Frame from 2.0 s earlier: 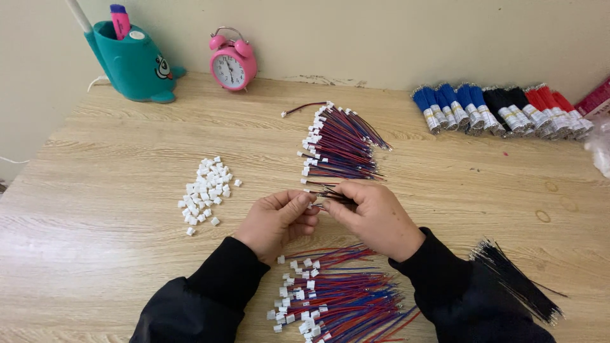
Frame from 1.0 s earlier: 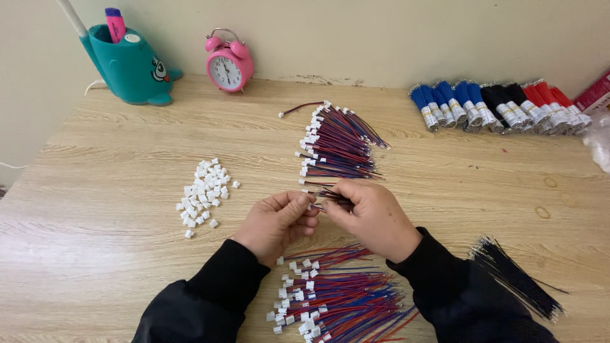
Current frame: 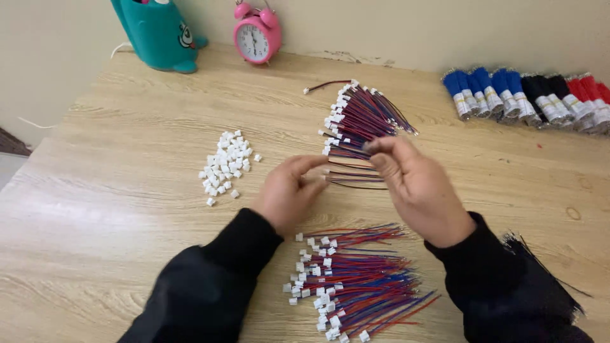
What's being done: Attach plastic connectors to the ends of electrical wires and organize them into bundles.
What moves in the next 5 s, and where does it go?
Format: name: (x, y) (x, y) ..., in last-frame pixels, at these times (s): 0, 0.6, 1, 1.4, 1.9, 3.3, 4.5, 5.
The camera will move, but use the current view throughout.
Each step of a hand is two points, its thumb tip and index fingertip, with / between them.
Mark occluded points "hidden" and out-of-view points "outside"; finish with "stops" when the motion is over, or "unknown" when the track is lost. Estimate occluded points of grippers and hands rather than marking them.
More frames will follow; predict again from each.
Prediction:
small bunch of black wires: (374, 150) (355, 168) (358, 169) (362, 165) (355, 174) (366, 177) (357, 180) (369, 161)
red-blue wire lead with white connector: (332, 232) (328, 220) (353, 224) (343, 192) (347, 189) (341, 185) (344, 190) (347, 176)
left hand: (326, 183)/(331, 159) (301, 216)/(309, 215) (323, 216)/(336, 211) (333, 188)/(336, 175) (335, 182)/(338, 175) (329, 185)/(328, 172) (337, 187)/(340, 176) (341, 239)/(340, 228)
right hand: (376, 154)/(366, 149) (355, 177)/(356, 190) (353, 177)/(366, 186) (361, 173)/(367, 184) (352, 180)/(351, 186) (350, 181)/(357, 193) (351, 185)/(354, 186) (367, 166)/(359, 168)

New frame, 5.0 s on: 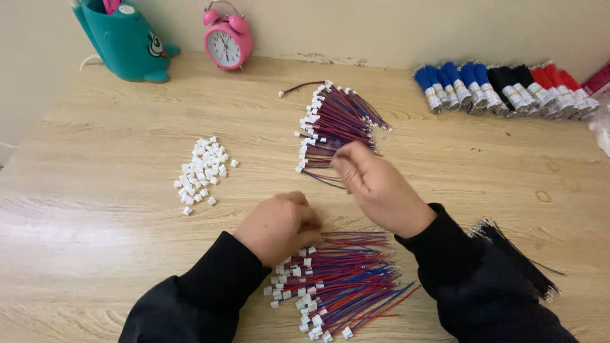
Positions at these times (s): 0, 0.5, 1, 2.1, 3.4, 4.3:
small bunch of black wires: (339, 158) (322, 176) (328, 178) (335, 179) (330, 177) (325, 175)
red-blue wire lead with white connector: (341, 233) (341, 231) (317, 193) (314, 189) (317, 187) (307, 179)
left hand: (320, 236)/(318, 226) (321, 233)/(323, 221) (314, 200)/(314, 188) (307, 189)/(309, 175) (312, 186)/(313, 172) (296, 246)/(296, 238)
right hand: (337, 162)/(331, 166) (328, 179)/(328, 190) (325, 186)/(322, 183) (323, 186)/(327, 188) (323, 183)/(320, 184) (322, 176)/(325, 193)

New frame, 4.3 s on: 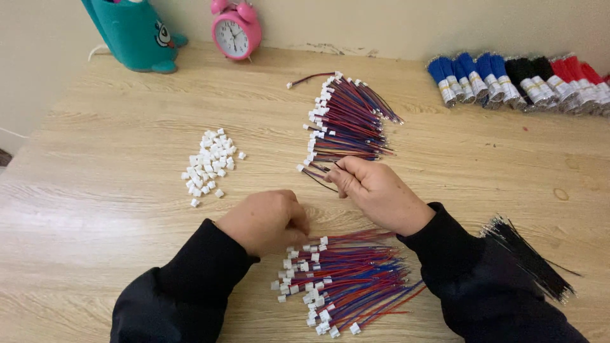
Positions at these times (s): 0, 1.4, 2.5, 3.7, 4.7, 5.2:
small bunch of black wires: (334, 169) (329, 176) (341, 175) (338, 179) (327, 156) (336, 163)
red-blue wire lead with white connector: (329, 237) (325, 192) (321, 185) (322, 183) (313, 166) (320, 158)
red-blue wire lead with white connector: hidden hidden hidden hidden (358, 239) (340, 206)
left hand: (303, 240)/(303, 232) (322, 189)/(320, 185) (311, 186)/(314, 171) (321, 184)/(319, 171) (341, 244)/(337, 240) (320, 199)/(323, 187)
right hand: (331, 170)/(333, 187) (329, 184)/(322, 185) (328, 183)/(327, 183) (327, 182)/(326, 179) (326, 160)/(324, 167) (339, 170)/(332, 167)

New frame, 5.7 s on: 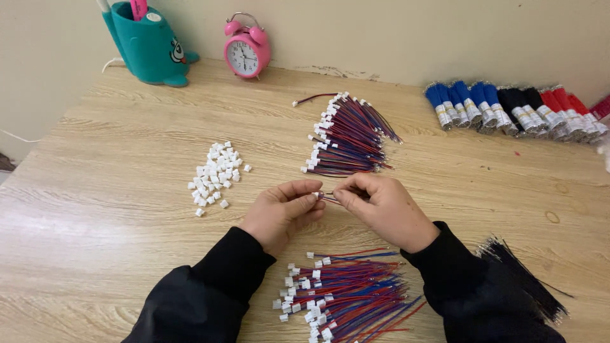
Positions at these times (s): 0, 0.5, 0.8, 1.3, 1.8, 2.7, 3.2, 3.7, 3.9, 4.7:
red-blue wire lead with white connector: hidden hidden hidden hidden hidden (336, 253) (338, 243) (329, 218) (332, 219) (327, 202)
left hand: (315, 199)/(318, 186) (315, 200)/(320, 189) (316, 200)/(320, 189) (315, 200)/(319, 191) (322, 201)/(324, 193) (316, 255)/(318, 247) (319, 244)/(325, 230) (319, 206)/(322, 193) (321, 202)/(323, 196) (317, 192)/(324, 197)
right hand: (339, 194)/(331, 190) (336, 196)/(333, 195) (334, 197)/(336, 197) (333, 201)/(335, 200) (333, 197)/(333, 201) (338, 193)/(333, 199) (334, 199)/(328, 199) (340, 187)/(336, 186) (342, 192)/(336, 194) (339, 200)/(343, 203)

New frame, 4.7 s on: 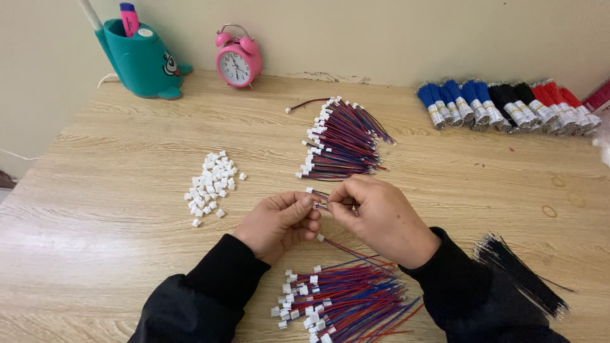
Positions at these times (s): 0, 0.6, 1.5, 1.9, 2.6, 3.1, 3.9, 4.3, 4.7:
red-blue wire lead with white connector: (319, 193) (319, 193) (319, 193) (319, 193) (320, 195) (323, 170) hidden hidden hidden
red-blue wire lead with white connector: (322, 207) (323, 208) (322, 208) (322, 209) (321, 205) (326, 174) hidden hidden hidden
small bunch of black wires: hidden hidden hidden hidden hidden hidden hidden (503, 258) (524, 243)
left hand: (311, 198)/(320, 202) (312, 198)/(320, 202) (316, 197)/(321, 203) (317, 197)/(322, 203) (325, 247)/(326, 233) (327, 245)/(327, 244) (438, 309)/(445, 267) outside/(509, 276) outside/(528, 270)
right hand: (332, 205)/(336, 208) (333, 206)/(337, 209) (329, 204)/(333, 208) (329, 204)/(333, 208) (324, 204)/(327, 199) (331, 168)/(334, 168) (512, 260)/(522, 260) (507, 270)/(515, 268) (532, 255)/(535, 260)

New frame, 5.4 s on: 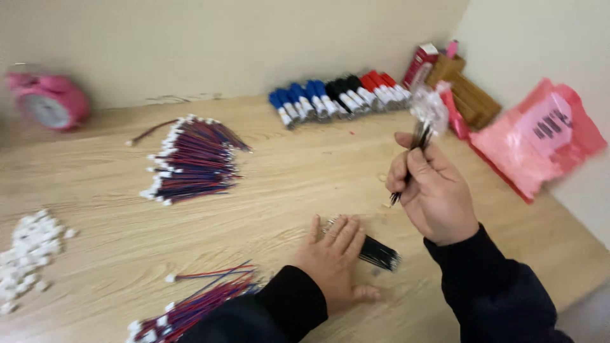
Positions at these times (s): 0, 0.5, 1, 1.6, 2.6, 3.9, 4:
red-blue wire lead with white connector: (205, 275) (205, 275) (205, 275) (205, 275) (172, 220) stops
small bunch of black wires: (411, 162) (280, 192) (206, 192) (161, 205) (164, 207) (172, 201) (172, 200)
left hand: (384, 299)/(363, 230) (161, 268)/(169, 244) (143, 207)/(147, 163) (157, 292)/(162, 264) (153, 215)/(159, 215) stops
right hand: (412, 154)/(399, 139) (275, 192)/(268, 187) (206, 202)/(204, 206) (164, 211)/(157, 212) (156, 213)/(168, 225) (155, 211)/(170, 219) (156, 210)/(166, 218)

